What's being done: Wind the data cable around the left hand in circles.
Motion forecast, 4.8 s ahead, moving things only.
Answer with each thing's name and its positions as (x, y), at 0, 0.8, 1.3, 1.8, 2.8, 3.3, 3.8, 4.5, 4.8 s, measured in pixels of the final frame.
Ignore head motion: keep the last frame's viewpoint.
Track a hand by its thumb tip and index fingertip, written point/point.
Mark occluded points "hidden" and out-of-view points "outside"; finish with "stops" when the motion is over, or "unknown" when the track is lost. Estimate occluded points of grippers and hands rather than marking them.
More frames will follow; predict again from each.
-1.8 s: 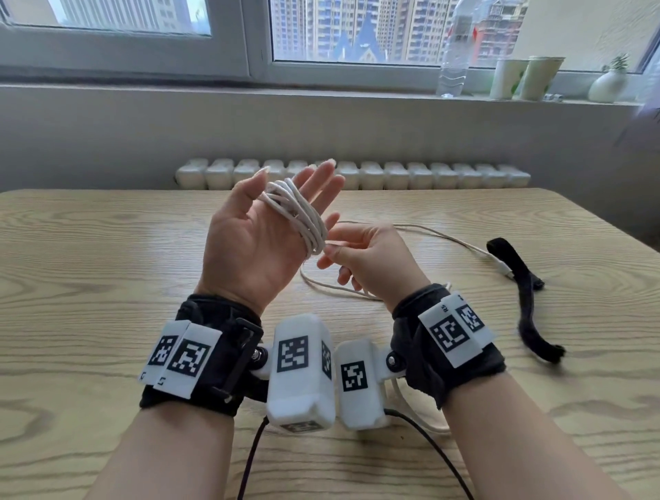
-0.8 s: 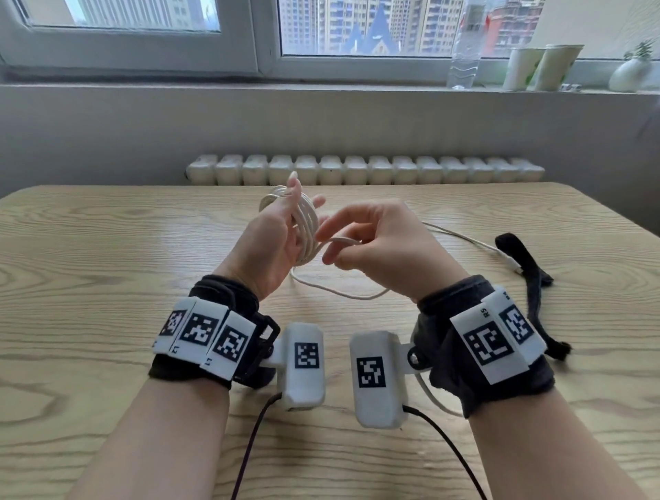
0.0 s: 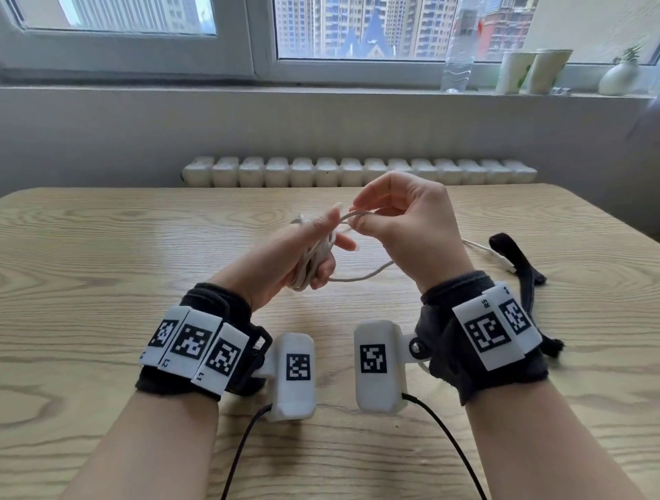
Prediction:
white data cable: (316, 253) (289, 241) (271, 238) (284, 238) (302, 223) (297, 228) (313, 240) (301, 239) (302, 238)
left hand: (341, 212)/(356, 254) (296, 202)/(299, 225) (260, 194)/(266, 214) (282, 200)/(284, 220) (284, 184)/(324, 181) (285, 193)/(304, 188) (350, 246)/(347, 238) (295, 197)/(285, 216) (297, 197)/(308, 209)
right hand: (349, 219)/(356, 206) (401, 213)/(402, 207) (399, 209)/(399, 214) (404, 213)/(410, 189) (324, 275)/(320, 254) (330, 271)/(307, 256) (373, 218)/(364, 212) (388, 239)/(388, 238) (351, 257)/(354, 252)

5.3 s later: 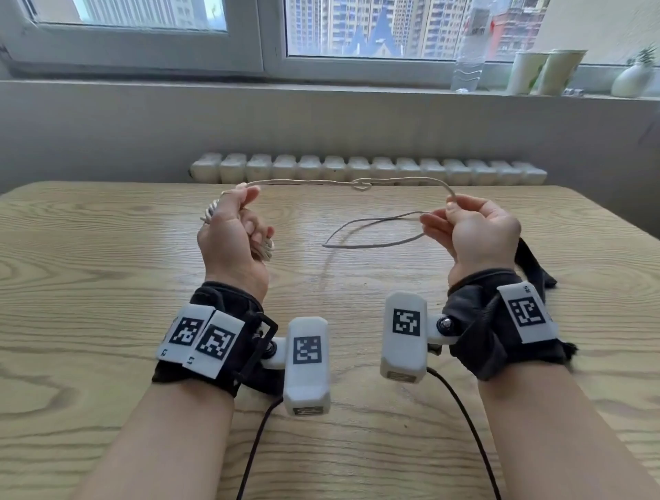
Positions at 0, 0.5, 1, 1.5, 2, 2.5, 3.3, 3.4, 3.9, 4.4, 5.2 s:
white data cable: (258, 229) (304, 226) (338, 235) (311, 235) (322, 236) (306, 218) (319, 230) (314, 230) (329, 249) (337, 242) (312, 218)
left hand: (247, 190)/(256, 191) (296, 191)/(307, 197) (336, 206)/(351, 220) (299, 199)/(306, 207) (315, 201)/(321, 209) (291, 181)/(305, 170) (334, 200)/(346, 204) (352, 214)/(350, 220) (350, 243)/(328, 261) (344, 217)/(347, 230) (295, 179)/(316, 178)
right hand: (451, 208)/(453, 198) (375, 232)/(379, 215) (372, 214)/(378, 202) (392, 201)/(395, 194) (380, 220)/(363, 216) (336, 263)/(322, 247) (353, 224)/(357, 206) (355, 220)/(364, 204) (381, 198)/(391, 194) (365, 214)/(365, 216) (325, 266)/(317, 261)

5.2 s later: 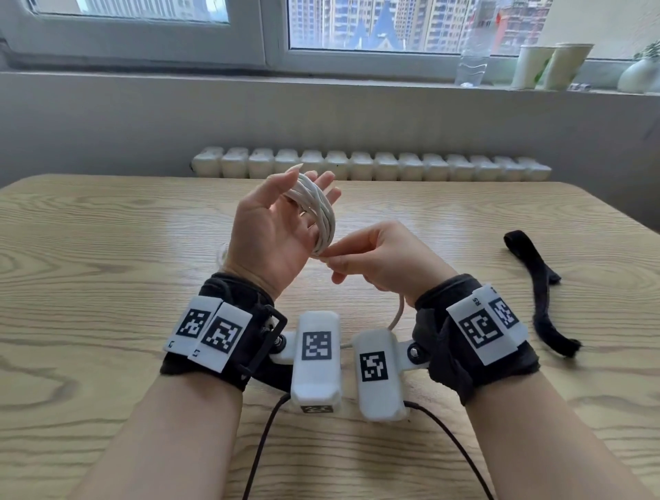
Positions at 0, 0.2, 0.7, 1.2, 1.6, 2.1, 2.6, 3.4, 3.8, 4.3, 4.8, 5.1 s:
white data cable: (316, 212) (312, 214) (332, 238) (331, 251) (335, 259) (323, 233) (299, 201) (332, 245) (337, 258) (329, 253) (333, 256) (337, 257)
left hand: (299, 172)/(320, 172) (298, 172)/(321, 177) (331, 188)/(360, 215) (359, 198)/(360, 259) (359, 220)/(340, 264) (322, 181)/(326, 224) (270, 160)/(312, 167) (335, 195)/(364, 233) (352, 197)/(353, 263) (341, 199)/(325, 239) (345, 199)/(326, 239) (342, 195)/(345, 238)
right hand: (328, 261)/(320, 255) (343, 247)/(336, 239) (373, 196)/(364, 191) (356, 209)/(361, 199) (359, 209)/(369, 204) (358, 214)/(363, 215) (320, 265)/(310, 258) (352, 229)/(355, 218) (358, 212)/(370, 208) (351, 219)/(360, 226) (345, 242)/(371, 233) (351, 239)/(380, 229)

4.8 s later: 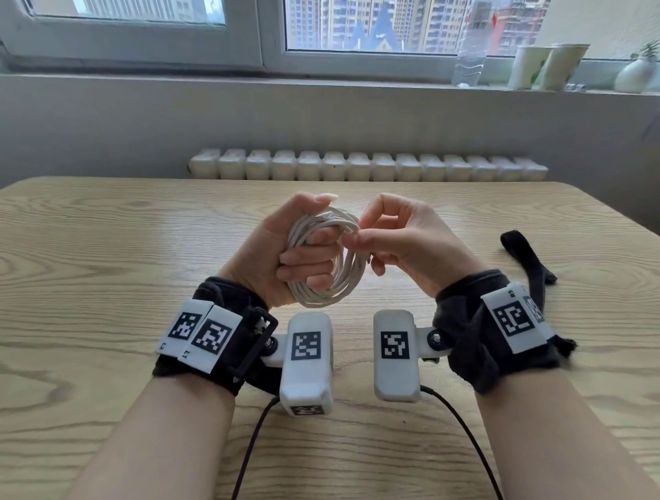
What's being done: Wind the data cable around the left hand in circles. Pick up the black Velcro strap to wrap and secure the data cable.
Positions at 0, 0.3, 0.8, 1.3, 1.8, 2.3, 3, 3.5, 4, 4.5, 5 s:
white data cable: (327, 257) (332, 258) (347, 250) (378, 220) (383, 240) (371, 250) (381, 253) (370, 261) (368, 267) (368, 274) (376, 276)
black Velcro strap: (536, 282) (536, 282) (536, 282) (536, 282) (477, 236) (460, 248) (452, 262) (455, 263) (418, 285) (414, 291) (398, 243)
left hand: (338, 200)/(319, 240) (336, 196)/(339, 239) (339, 196)/(350, 228) (363, 168)/(381, 200) (377, 185)/(389, 219) (374, 182)/(376, 227) (394, 187)/(391, 226) (375, 202)/(378, 230) (356, 207)/(376, 227) (357, 212)/(369, 237) (372, 187)/(394, 236)
right hand: (340, 243)/(365, 234) (345, 240)/(375, 230) (352, 227)/(378, 223) (495, 232)/(501, 232) (445, 179)/(442, 198) (395, 215)/(405, 224) (413, 235)/(434, 241) (413, 214)/(416, 233) (364, 220)/(369, 218) (369, 230)/(369, 226) (399, 183)/(411, 170)

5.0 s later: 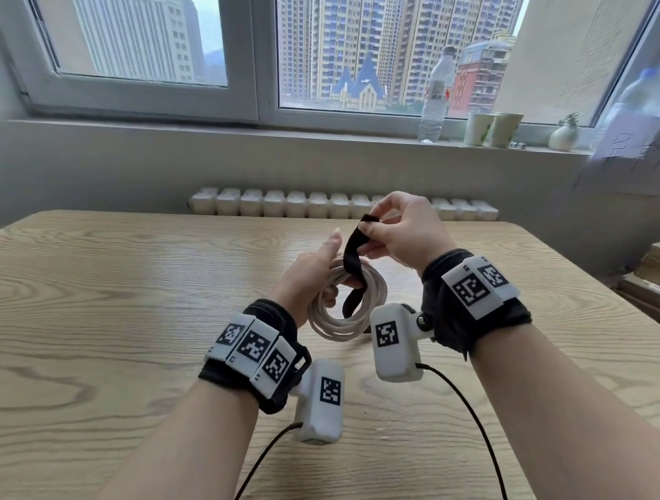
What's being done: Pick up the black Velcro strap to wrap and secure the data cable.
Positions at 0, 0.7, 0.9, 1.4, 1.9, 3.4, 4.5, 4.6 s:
white data cable: (346, 299) (339, 279) (332, 256) (341, 267) (341, 260) (322, 283) (331, 282) (335, 285)
black Velcro strap: (355, 274) (341, 277) (336, 260) (337, 248) (347, 258) (329, 276) (332, 279) (334, 280)
left hand: (342, 232)/(360, 268) (329, 226)/(343, 241) (314, 208)/(330, 218) (330, 218)/(343, 229) (327, 211)/(341, 222) (321, 247)/(322, 248) (323, 254)/(327, 249) (326, 255)/(332, 250)
right hand: (363, 228)/(370, 220) (362, 240)/(363, 256) (355, 254)/(347, 270) (353, 254)/(348, 238) (348, 275)/(342, 266) (324, 264)/(330, 282) (371, 261)/(372, 265) (362, 257)/(357, 264)

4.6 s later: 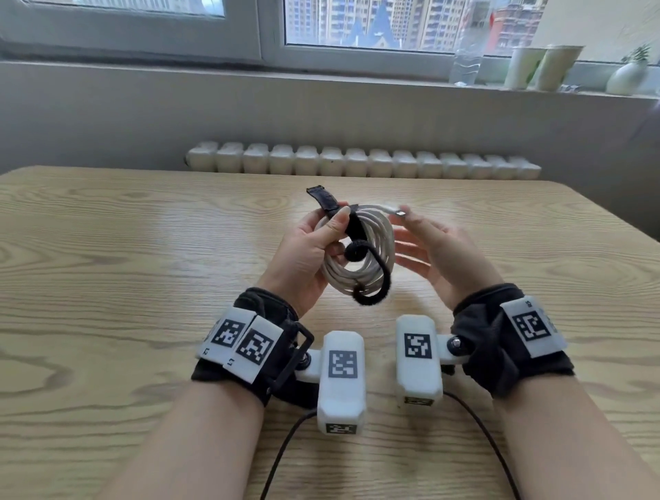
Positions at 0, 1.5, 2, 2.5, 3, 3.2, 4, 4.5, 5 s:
white data cable: (358, 249) (375, 264) (369, 256) (379, 265) (379, 291) (377, 284) (362, 276) (349, 271) (359, 257)
black Velcro strap: (357, 243) (371, 236) (366, 235) (375, 235) (393, 240) (388, 238) (363, 232) (344, 249) (358, 238)
left hand: (347, 212)/(354, 207) (366, 225)/(375, 219) (354, 220)/(365, 216) (367, 226)/(383, 221) (392, 253)/(395, 243) (383, 246)/(386, 236) (352, 234)/(356, 238) (356, 236)/(352, 233) (358, 222)/(362, 224)
right hand: (393, 214)/(384, 224) (407, 224)/(393, 202) (384, 252)/(391, 247) (391, 231)/(386, 246) (420, 207)/(419, 215) (410, 204)/(405, 211) (356, 255)/(357, 240) (360, 284)/(347, 266) (382, 246)/(375, 242)

